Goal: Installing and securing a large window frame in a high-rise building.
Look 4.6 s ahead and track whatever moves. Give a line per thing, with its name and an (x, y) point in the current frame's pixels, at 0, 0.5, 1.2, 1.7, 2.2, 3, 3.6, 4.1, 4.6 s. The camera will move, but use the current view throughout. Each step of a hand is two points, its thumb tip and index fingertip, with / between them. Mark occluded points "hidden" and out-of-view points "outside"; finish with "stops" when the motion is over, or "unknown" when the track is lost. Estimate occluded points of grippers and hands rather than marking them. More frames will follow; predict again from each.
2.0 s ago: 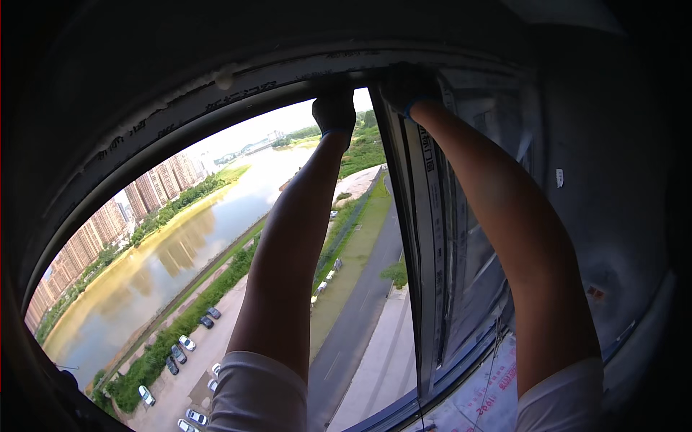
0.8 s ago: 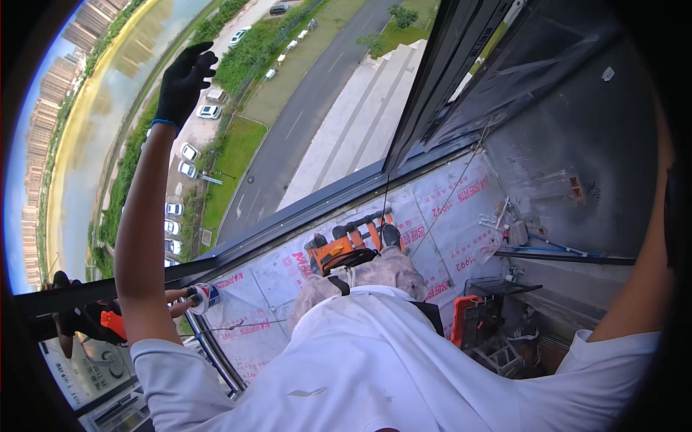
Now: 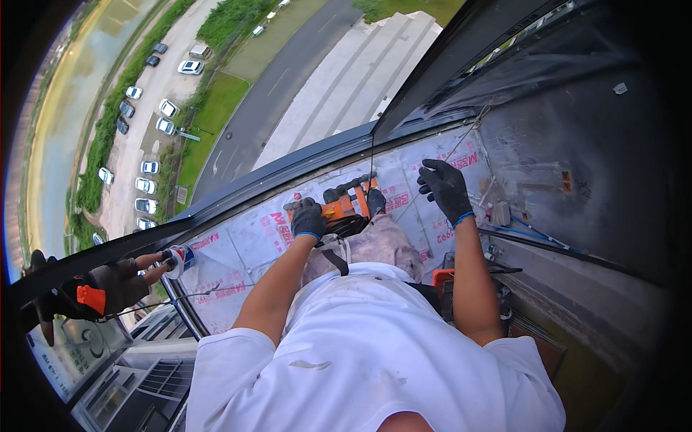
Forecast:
black rubber seal strip: (372, 160) (372, 160) (372, 160) (416, 160) (447, 92) outside outside outside outside
orange utility knife: hidden (365, 192) (435, 161) (433, 174) (436, 185) (422, 175) hidden hidden hidden
left hand: (321, 217)/(318, 209) (355, 206)/(355, 198) outside unknown
right hand: (422, 170)/(423, 164) (361, 207)/(366, 191) (438, 172)/(432, 173) (437, 184)/(431, 183) (438, 192)/(434, 191) (426, 190)/(422, 190) unknown

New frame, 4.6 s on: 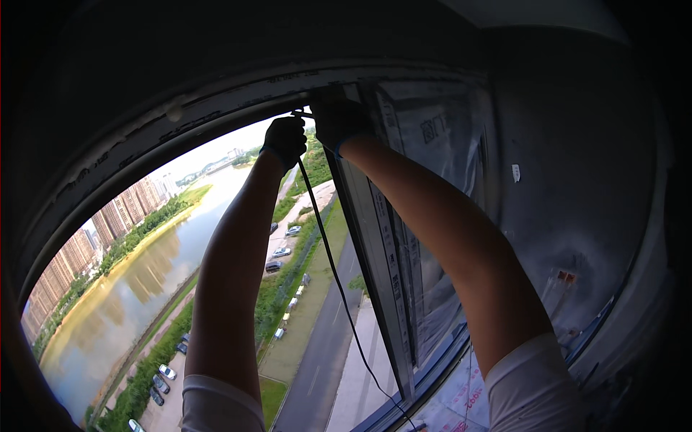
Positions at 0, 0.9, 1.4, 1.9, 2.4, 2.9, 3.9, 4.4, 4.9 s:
black rubber seal strip: (336, 276) (342, 282) (373, 359) (395, 407) (395, 407) (395, 407) (362, 276) (353, 282) (367, 294)
orange utility knife: (309, 116) (312, 110) (378, 382) hidden hidden hidden hidden hidden hidden
left hand: (298, 117)/(303, 121) (309, 127)/(317, 125) unknown
right hand: (319, 110)/(317, 104) (321, 109)/(323, 100) (386, 386)/(386, 384) outside outside (352, 235)/(359, 210) (311, 133)/(317, 109) (306, 129)/(313, 108) (315, 127)/(314, 111)

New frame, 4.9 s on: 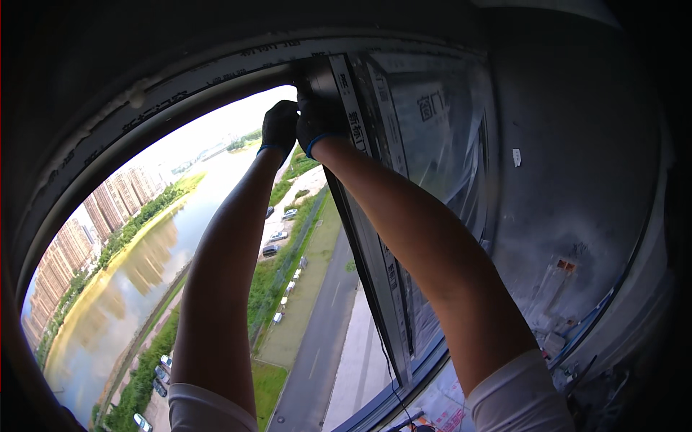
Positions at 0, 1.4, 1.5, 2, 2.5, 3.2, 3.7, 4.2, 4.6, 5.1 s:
left hand: (296, 116)/(300, 112) (315, 99)/(303, 105) (307, 94)/(299, 104) (301, 87)/(295, 93) (303, 90)/(294, 97) (307, 94)/(299, 102) (276, 96)/(283, 90) (289, 86)/(288, 95) (285, 82)/(284, 87) (300, 90)/(295, 94)
right hand: (304, 106)/(302, 90) (338, 148)/(328, 139) (337, 149)/(329, 140) (336, 149)/(337, 145) (334, 149)/(337, 147) (334, 148)/(335, 144) (337, 148)/(340, 145) (334, 146)/(337, 143) stops

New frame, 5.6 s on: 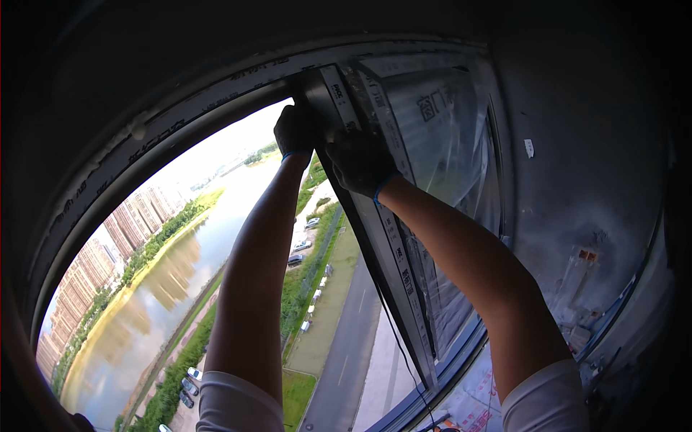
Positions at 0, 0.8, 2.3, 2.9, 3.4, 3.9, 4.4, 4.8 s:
black rubber seal strip: (379, 297) (385, 311) (375, 355) (386, 359) (392, 355) (375, 380) (389, 403) (389, 403)
left hand: (309, 109)/(303, 114) (263, 106)/(267, 112) outside outside (297, 426)/(299, 427) (297, 416)/(301, 418) outside outside
right hand: (337, 156)/(339, 152) (338, 158)/(342, 153) (284, 90)/(270, 96) (291, 90)/(280, 95) (302, 84)/(288, 87) (241, 107)/(227, 119) (224, 216)/(231, 221) (384, 287)/(385, 275)

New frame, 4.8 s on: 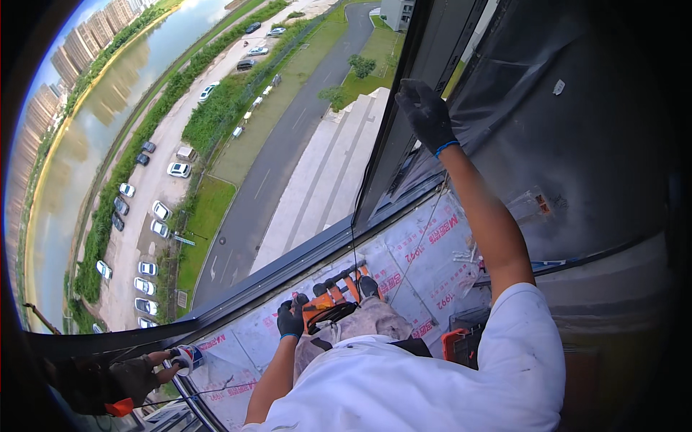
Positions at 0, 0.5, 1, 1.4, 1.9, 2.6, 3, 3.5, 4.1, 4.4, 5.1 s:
black rubber seal strip: (354, 238) (354, 238) (425, 135) (442, 132) (433, 141) (419, 167) (416, 172) (418, 173) (414, 172) (412, 175) (394, 183)
left hand: (298, 305)/(290, 304) (350, 136)/(346, 125) outside outside outside outside outside outside outside outside (395, 4)/(391, 17)
right hand: (399, 96)/(403, 83) (447, 51)/(459, 29) (424, 175)/(435, 158) (414, 317)/(421, 313) (413, 318)/(417, 317) (411, 324)/(416, 320) (411, 324)/(411, 324) (413, 331)/(412, 333) stops

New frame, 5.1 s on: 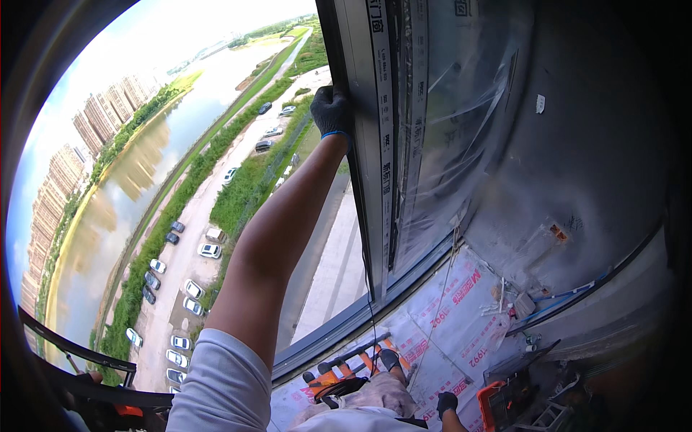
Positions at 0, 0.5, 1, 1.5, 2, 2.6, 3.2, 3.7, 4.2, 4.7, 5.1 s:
black rubber seal strip: (364, 265) (359, 261) (366, 264) (361, 259) (364, 261) (363, 261) (360, 259) (373, 315) stops
left hand: (339, 86)/(342, 99) (341, 99)/(343, 114) (344, 101)/(346, 113) (337, 82)/(334, 92) (347, 115)/(343, 124) (346, 134)/(343, 142) (344, 127)/(341, 136) (343, 283)/(330, 272) (321, 389)/(312, 393) (329, 389)/(335, 396) (315, 399)/(317, 405)
right hand: (436, 397)/(439, 399) (440, 402)/(441, 401) (440, 409)/(443, 402) (437, 406)/(440, 399) (435, 406)/(438, 401) (440, 405)/(440, 405) (436, 409)/(438, 402) (420, 367)/(424, 364) (342, 395)/(345, 375) (351, 377)/(356, 375) (334, 389)/(340, 389)

